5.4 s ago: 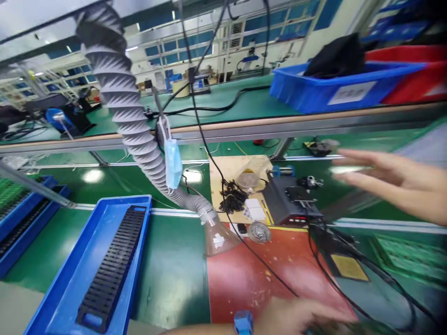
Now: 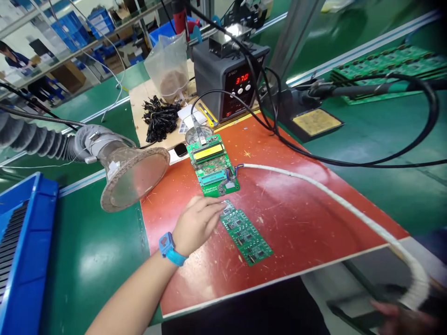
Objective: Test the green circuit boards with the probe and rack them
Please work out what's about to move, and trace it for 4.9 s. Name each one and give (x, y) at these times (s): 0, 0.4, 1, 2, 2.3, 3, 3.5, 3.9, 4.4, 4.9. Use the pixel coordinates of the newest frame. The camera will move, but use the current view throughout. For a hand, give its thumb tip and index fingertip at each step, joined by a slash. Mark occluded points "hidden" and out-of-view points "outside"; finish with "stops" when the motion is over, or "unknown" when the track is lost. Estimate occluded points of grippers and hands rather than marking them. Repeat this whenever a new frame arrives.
green circuit board panel: (245, 233) (249, 238) (253, 236) (225, 234) (224, 232) (250, 219) (251, 219) (249, 218) (249, 218) (252, 218)
test probe with white cable: hidden hidden (327, 254) (299, 265) (277, 256) (289, 198) (303, 218) (291, 227) (282, 228) (297, 219)
left hand: (221, 216)/(231, 208) (244, 255)/(258, 242) (241, 248)/(257, 238) (208, 267)/(217, 242) (205, 259)/(215, 239) (272, 265)/(257, 230) (256, 238)/(244, 216) (260, 255)/(256, 244) (259, 250)/(257, 244) (260, 250)/(259, 244)

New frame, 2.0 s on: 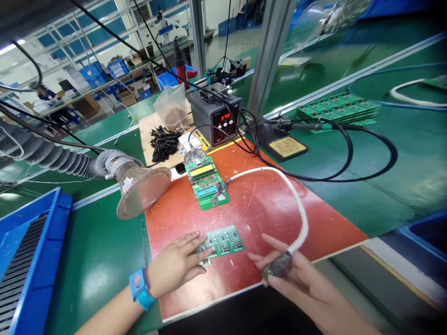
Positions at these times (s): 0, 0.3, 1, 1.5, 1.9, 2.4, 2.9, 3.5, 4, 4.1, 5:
green circuit board panel: (219, 244) (218, 241) (241, 230) (242, 230) (240, 229) (239, 229) (242, 229) (241, 228) (240, 229) (240, 230) (238, 234)
test probe with white cable: (278, 266) (261, 260) (267, 209) (280, 226) (272, 235) (266, 237) (277, 228) (269, 237) (266, 238) (263, 240) (258, 244)
left hand: (204, 275)/(212, 251) (201, 266)/(210, 248) (260, 271)/(246, 239) (246, 247)/(236, 227) (249, 261)/(246, 253) (248, 258)/(247, 253) (249, 257)/(249, 253) (250, 257)/(249, 253) (251, 258)/(248, 254) (250, 258)/(248, 254) (250, 261)/(247, 257)
right hand: (270, 267)/(261, 241) (255, 260)/(250, 241) (259, 214)/(261, 199) (271, 229)/(273, 214) (265, 240)/(262, 226) (260, 242)/(255, 232) (270, 231)/(266, 222) (262, 244)/(256, 228) (261, 245)/(253, 229) (260, 245)/(252, 227) (257, 247)/(247, 232)

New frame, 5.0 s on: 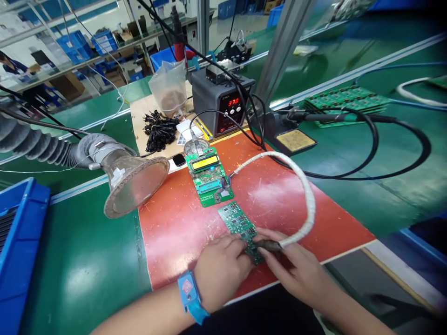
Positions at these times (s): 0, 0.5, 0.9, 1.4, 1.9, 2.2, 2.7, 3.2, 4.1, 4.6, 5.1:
right hand: (266, 249)/(255, 232) (267, 252)/(255, 237) (267, 253)/(255, 236) (267, 254)/(256, 238) (268, 252)/(257, 242) (267, 253)/(257, 239) (267, 248)/(256, 231) (269, 251)/(259, 238) (264, 246)/(248, 233) (263, 246)/(250, 234) (263, 245)/(251, 237)

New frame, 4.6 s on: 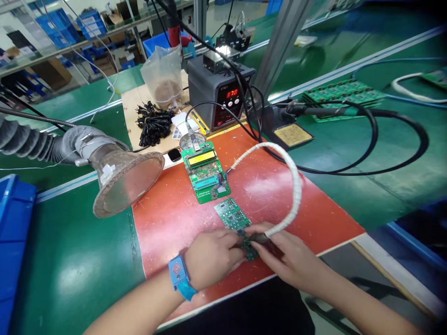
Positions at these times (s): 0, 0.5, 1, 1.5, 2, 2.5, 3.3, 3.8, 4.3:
right hand: (258, 243)/(245, 231) (258, 242)/(247, 234) (259, 241)/(250, 237) stops

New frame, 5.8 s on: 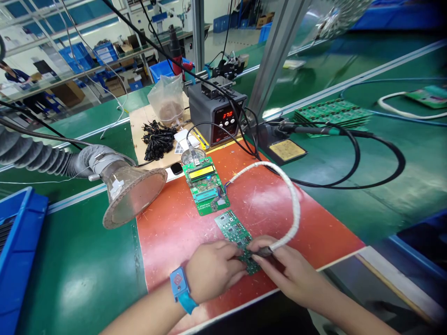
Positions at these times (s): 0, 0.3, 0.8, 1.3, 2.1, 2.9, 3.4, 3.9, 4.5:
test probe with white cable: (262, 252) (262, 251) (261, 250) (260, 250) (259, 247) (256, 223) (254, 227) (247, 229) (248, 229)
left hand: (248, 274)/(245, 269) (248, 273)/(245, 268) (247, 272)/(244, 267) (247, 271)/(242, 265) (245, 269)/(242, 264) (244, 265)/(244, 261) (244, 264)/(243, 261) (243, 265)/(241, 261) (243, 265)/(240, 261)
right hand: (259, 256)/(251, 253) (259, 255)/(251, 253) (257, 253)/(249, 251) (257, 253)/(249, 250) (256, 251)/(249, 250) (250, 230)/(245, 225) (246, 230)/(241, 226) (244, 235)/(238, 229) (244, 232)/(238, 229)

